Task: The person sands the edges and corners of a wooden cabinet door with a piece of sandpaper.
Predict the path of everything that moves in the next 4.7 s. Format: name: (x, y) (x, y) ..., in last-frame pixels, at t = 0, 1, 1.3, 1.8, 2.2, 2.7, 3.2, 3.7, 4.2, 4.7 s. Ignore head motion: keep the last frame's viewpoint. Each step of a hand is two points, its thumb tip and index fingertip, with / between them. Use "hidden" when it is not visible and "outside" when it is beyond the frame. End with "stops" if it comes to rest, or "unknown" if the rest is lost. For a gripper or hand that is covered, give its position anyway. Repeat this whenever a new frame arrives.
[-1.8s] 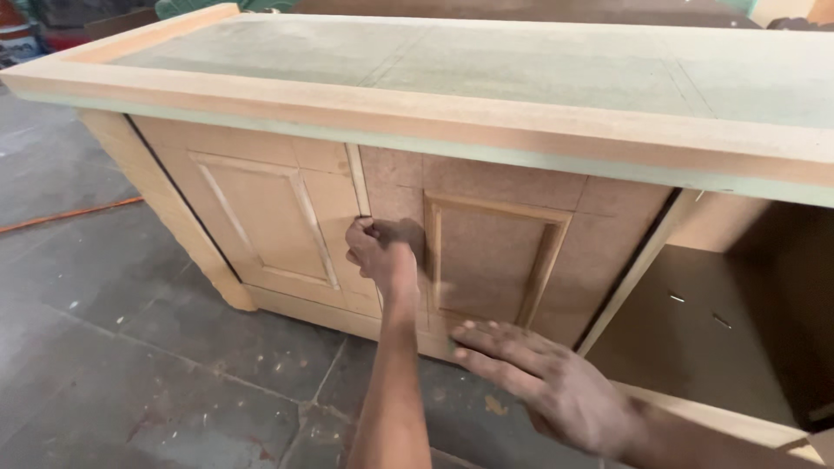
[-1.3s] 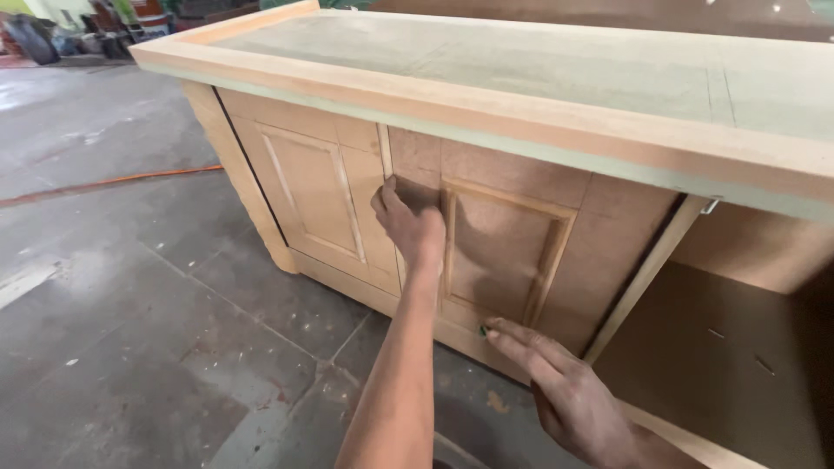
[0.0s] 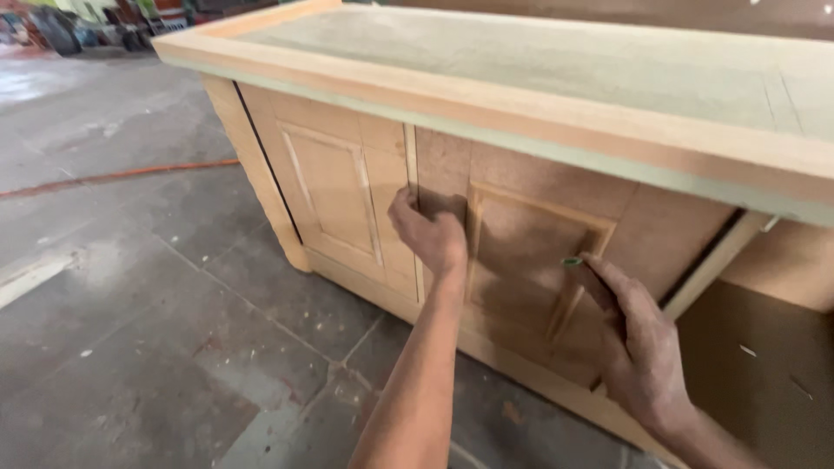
folded green-backed sandpaper: (589, 280) (630, 291) (613, 290) (586, 267) (627, 274) (677, 176) (688, 239) (663, 258) (758, 306) outside
pinkish paneled wooden cabinet door: (532, 261) (528, 254) (527, 262) (542, 270) (522, 314) (540, 403) outside (623, 413) (660, 415) (645, 399)
left hand: (440, 215)/(419, 184) (428, 235)/(414, 209) (442, 238)/(417, 209) (417, 235)/(413, 222) (388, 301)/(385, 274) (430, 382)/(447, 297) outside/(557, 422) outside/(586, 400) outside/(607, 406) outside/(560, 428)
right hand: (616, 315)/(596, 259) (648, 313)/(641, 270) (641, 319)/(627, 266) (614, 297)/(602, 248) (675, 300)/(659, 268) (738, 199)/(710, 159) (681, 208)/(656, 177) (752, 270)/(673, 226) (800, 308)/(743, 273) outside/(602, 445)

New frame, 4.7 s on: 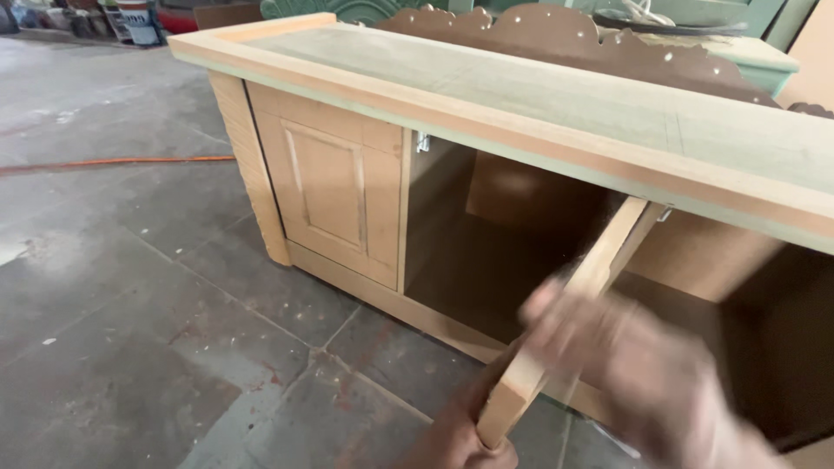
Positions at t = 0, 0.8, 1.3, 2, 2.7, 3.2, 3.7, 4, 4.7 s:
folded green-backed sandpaper: (554, 358) (623, 213) (612, 252) (458, 363) (561, 380) (502, 220) (390, 313) (392, 319) (416, 297)
pinkish paneled wooden cabinet door: (580, 306) (556, 316) (539, 331) (563, 297) (538, 322) (516, 418) (502, 330) (481, 336) (480, 343)
left hand: (521, 404)/(524, 333) (495, 414)/(508, 359) (478, 420)/(497, 363) (469, 415)/(491, 370) (477, 412)/(484, 350) (483, 269)/(461, 191) (402, 334)/(382, 304) (395, 342)/(380, 308) (418, 340)/(400, 306)
right hand: (596, 324)/(553, 308) (644, 212)/(627, 194) (592, 276)/(616, 198) (445, 397)/(450, 339) (550, 352)/(535, 294) (523, 232)/(578, 178) (395, 186)/(416, 192) (410, 172)/(416, 166) (444, 175)/(442, 166)

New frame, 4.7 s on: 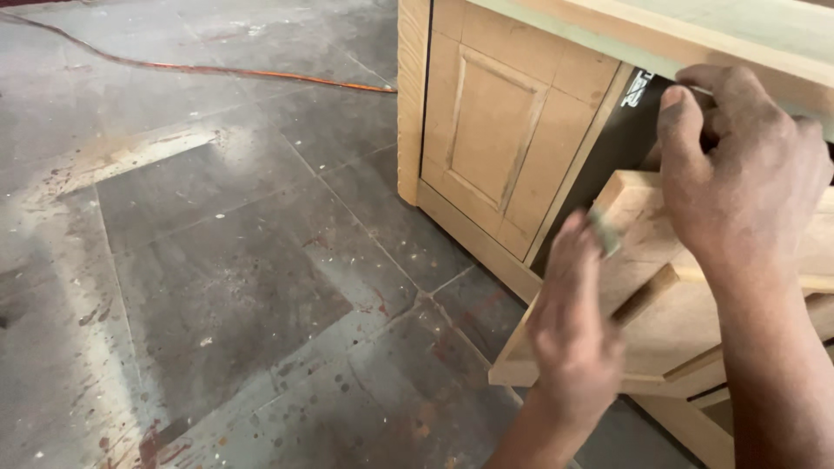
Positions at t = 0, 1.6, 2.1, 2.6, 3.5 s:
folded green-backed sandpaper: (602, 236) (562, 223) (495, 448) (471, 341) (552, 286)
pinkish paneled wooden cabinet door: (691, 300) hidden (637, 300) (641, 302) (648, 306)
left hand: (581, 284)/(589, 237) (557, 309)/(541, 260) (487, 446)/(498, 431) (474, 353)/(475, 348) (556, 303)/(535, 277)

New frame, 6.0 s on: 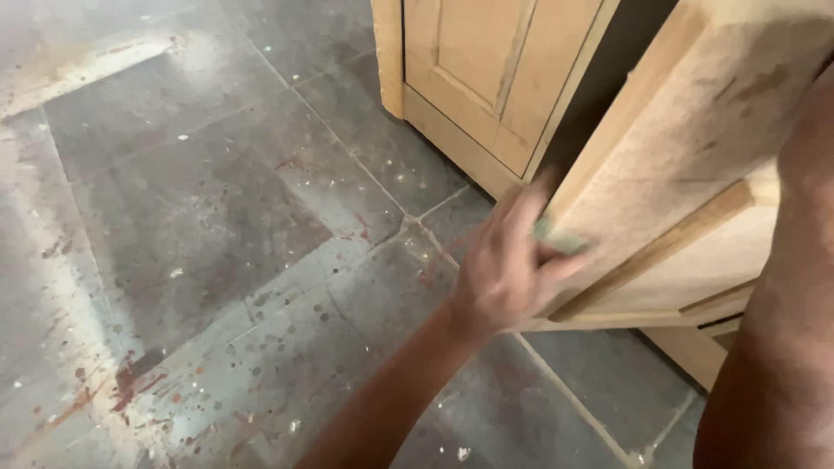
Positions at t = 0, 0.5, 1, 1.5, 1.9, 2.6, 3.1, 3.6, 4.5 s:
folded green-backed sandpaper: (558, 237) (498, 298) (422, 275) (574, 306) (658, 323) (661, 321) (618, 323) (523, 340) hidden
pinkish paneled wooden cabinet door: hidden hidden (755, 210) (755, 210) (762, 225) (767, 228) (750, 230) (748, 233) (726, 203)
left hand: (587, 253)/(540, 187) (513, 315)/(494, 268) (433, 279)/(434, 261) (580, 417)/(604, 358) (554, 305)/(526, 253) (554, 313)/(536, 266) (553, 313)/(537, 271) (559, 314)/(544, 253) (463, 286)/(456, 260)

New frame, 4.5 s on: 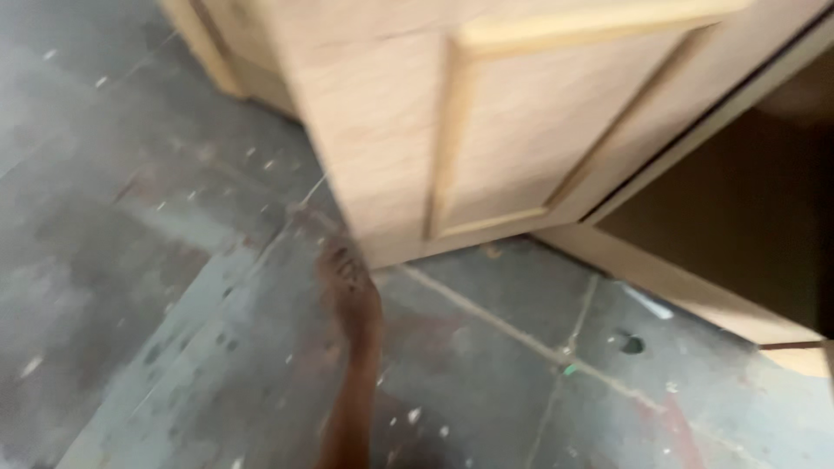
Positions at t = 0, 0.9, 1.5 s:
left hand: (354, 265)/(339, 240) outside (774, 300)/(759, 270)
right hand: (585, 412)/(575, 403) (662, 363)/(643, 352) (775, 318)/(751, 306)

